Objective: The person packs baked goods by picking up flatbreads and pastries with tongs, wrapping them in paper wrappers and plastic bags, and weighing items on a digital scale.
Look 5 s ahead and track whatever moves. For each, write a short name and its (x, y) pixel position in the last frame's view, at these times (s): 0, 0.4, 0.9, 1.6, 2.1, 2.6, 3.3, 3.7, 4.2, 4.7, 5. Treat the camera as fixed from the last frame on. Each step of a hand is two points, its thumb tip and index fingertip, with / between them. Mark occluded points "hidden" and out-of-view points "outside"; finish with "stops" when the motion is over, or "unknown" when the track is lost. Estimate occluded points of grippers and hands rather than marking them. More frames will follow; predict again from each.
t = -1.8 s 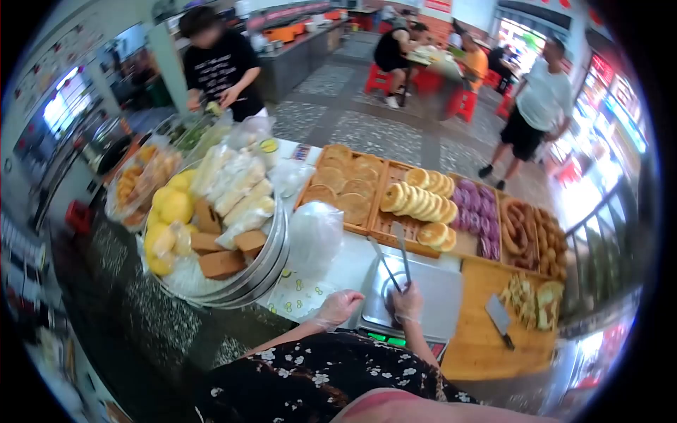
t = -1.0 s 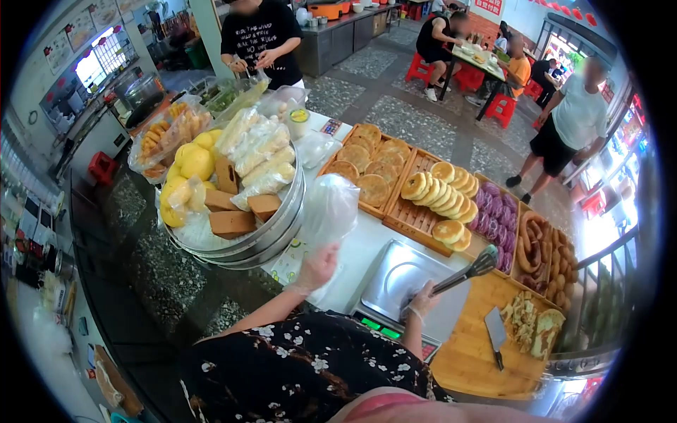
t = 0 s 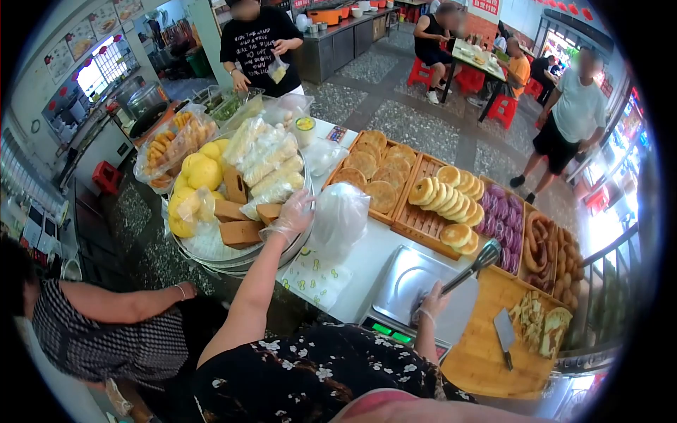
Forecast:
metal serving tongs: (467, 273) (469, 273) (469, 271) (471, 268) (470, 267) (470, 265) (477, 268) (482, 268) stops
left hand: (312, 211)/(313, 198) (315, 207)/(313, 199) (322, 213)/(319, 211) (325, 212)/(322, 211) (326, 213)/(323, 212) (328, 213)/(326, 210) (331, 211)/(329, 210) (331, 212)/(330, 208) (335, 211)/(334, 207) stops
right hand: (439, 283)/(440, 285) (441, 283)/(442, 285) (441, 282)/(444, 284) (444, 281)/(446, 285) (444, 283)/(449, 284) (444, 281)/(449, 281) (451, 281)/(449, 285) (456, 277)/(450, 285) (459, 277)/(454, 285) stops

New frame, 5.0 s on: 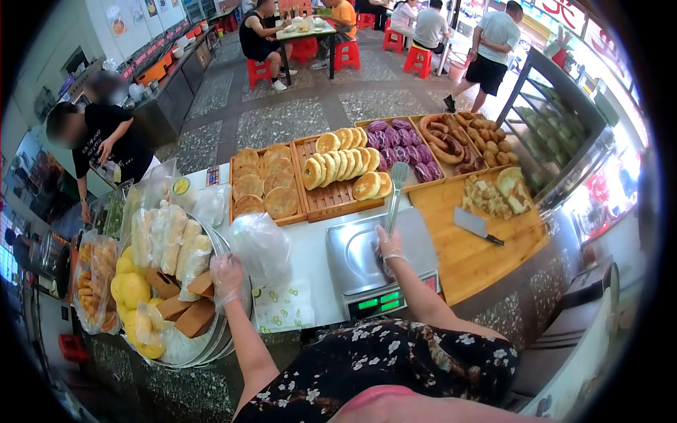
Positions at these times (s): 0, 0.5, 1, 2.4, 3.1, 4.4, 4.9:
metal serving tongs: (395, 203) (383, 203) (359, 206) (377, 207) (372, 208) stops
right hand: (378, 228)/(381, 233) (373, 230)/(379, 233) (355, 235)/(359, 243) (372, 235)/(378, 244) stops

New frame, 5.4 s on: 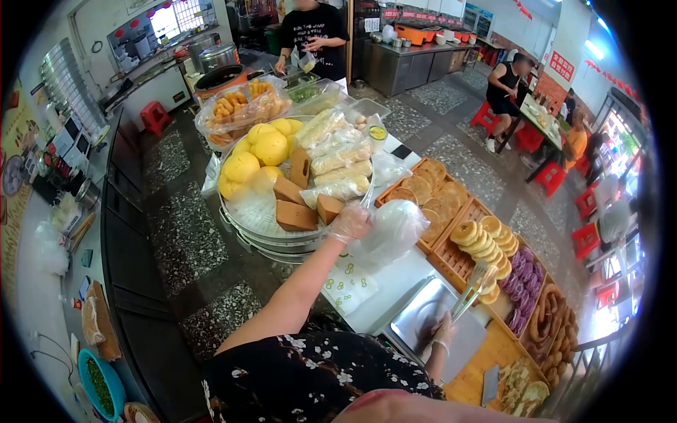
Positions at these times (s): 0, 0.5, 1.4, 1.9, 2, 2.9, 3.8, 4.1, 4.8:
metal serving tongs: (469, 295) (468, 296) (506, 116) (442, 190) (459, 171) (279, 267) (257, 122) (265, 162) (323, 229)
small clear plastic bag: (254, 192) (254, 192) (260, 209) (246, 211) (243, 213) hidden (255, 217) stops
left hand: (369, 219)/(366, 219) (369, 216)/(368, 214) (259, 195)/(235, 183) (249, 201)/(242, 195) (248, 200)/(242, 195) (260, 211)/(257, 212) (252, 203)/(251, 204) stops
right hand: (449, 311)/(443, 321) (447, 311)/(441, 320) (505, 141)/(499, 162) (443, 216)/(445, 225) (453, 207)/(454, 217) (305, 306)/(327, 294) (292, 204)/(324, 196) (283, 206)/(309, 198) (340, 264)/(359, 257)

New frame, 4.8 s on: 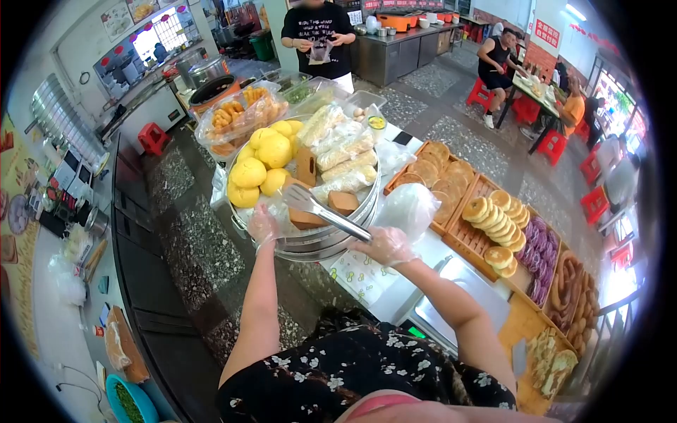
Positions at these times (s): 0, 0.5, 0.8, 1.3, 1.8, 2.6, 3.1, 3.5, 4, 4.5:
metal serving tongs: (330, 216) (410, 209) (499, 249) (505, 283) (521, 315) (495, 271) (395, 276) (403, 263) (402, 260) (394, 259)
small clear plastic bag: (267, 220) (265, 218) (261, 211) (445, 256) (457, 251) (433, 277) (419, 312) (421, 315) (418, 319) (415, 320)
left hand: (265, 207)/(264, 209) (267, 210)/(266, 208) (258, 202)/(258, 202) (452, 250)/(451, 248) (459, 261)/(456, 255) (441, 270)/(441, 271) (434, 303)/(434, 308) (421, 309)/(426, 313) (422, 307)/(424, 321) (410, 303)/(422, 315)
right hand: (351, 247)/(370, 240) (414, 249)/(427, 246) (482, 277)/(487, 282) (502, 303)/(509, 312) (516, 340)/(522, 353) (498, 285)/(478, 296) (392, 306)/(400, 302) (388, 303)/(387, 299) (390, 303)/(390, 304) (391, 298)/(384, 303)

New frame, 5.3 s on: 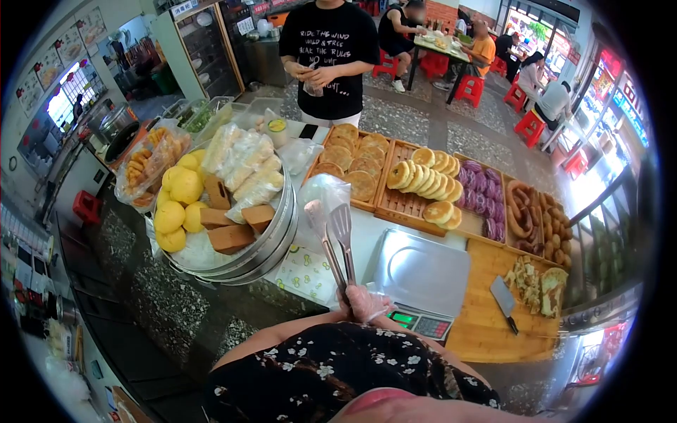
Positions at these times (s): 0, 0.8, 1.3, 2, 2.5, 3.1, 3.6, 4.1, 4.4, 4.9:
metal serving tongs: (337, 252) (488, 272) (471, 284) stops
small clear plastic bag: (376, 306) (357, 242) (362, 236) (351, 239) (321, 258) (159, 286) (127, 256) (112, 219) (103, 201) (123, 178)
left hand: (363, 283)/(374, 292) (354, 223)/(357, 223) (356, 216)/(346, 199) (324, 237)/(308, 222) (316, 266)/(315, 259) (167, 304)/(163, 306) (132, 263)/(127, 263) (110, 222)/(106, 223) (89, 201)/(90, 200) (118, 172)/(122, 170)
right hand: (342, 298)/(341, 302) (477, 294)/(486, 296) (434, 234)/(434, 232) (366, 224)/(365, 225) (337, 252)/(337, 248) (161, 306)/(166, 302) (129, 264)/(132, 261) (118, 214)/(119, 212) (120, 200)/(120, 197) (128, 182)/(130, 183)

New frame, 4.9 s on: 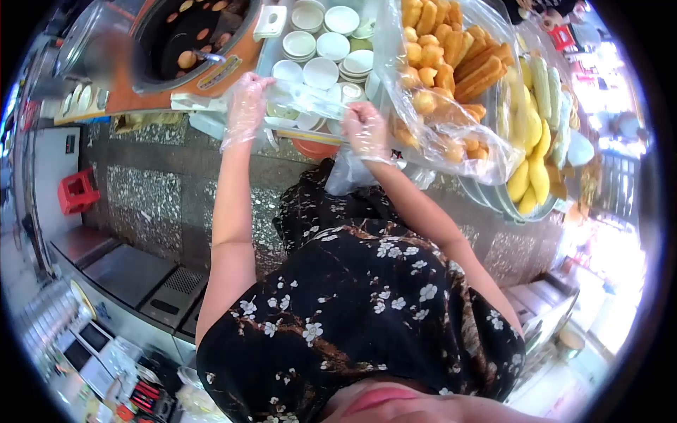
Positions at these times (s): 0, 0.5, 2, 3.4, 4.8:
left hand: (261, 92)/(273, 83) (262, 104)/(265, 90) (597, 234)/(600, 236) (580, 213)/(581, 212) (585, 222)/(585, 218)
right hand: (348, 111)/(348, 110) (359, 164)/(359, 153) (567, 257)/(566, 255) (578, 219)/(578, 217) (562, 201)/(560, 200)

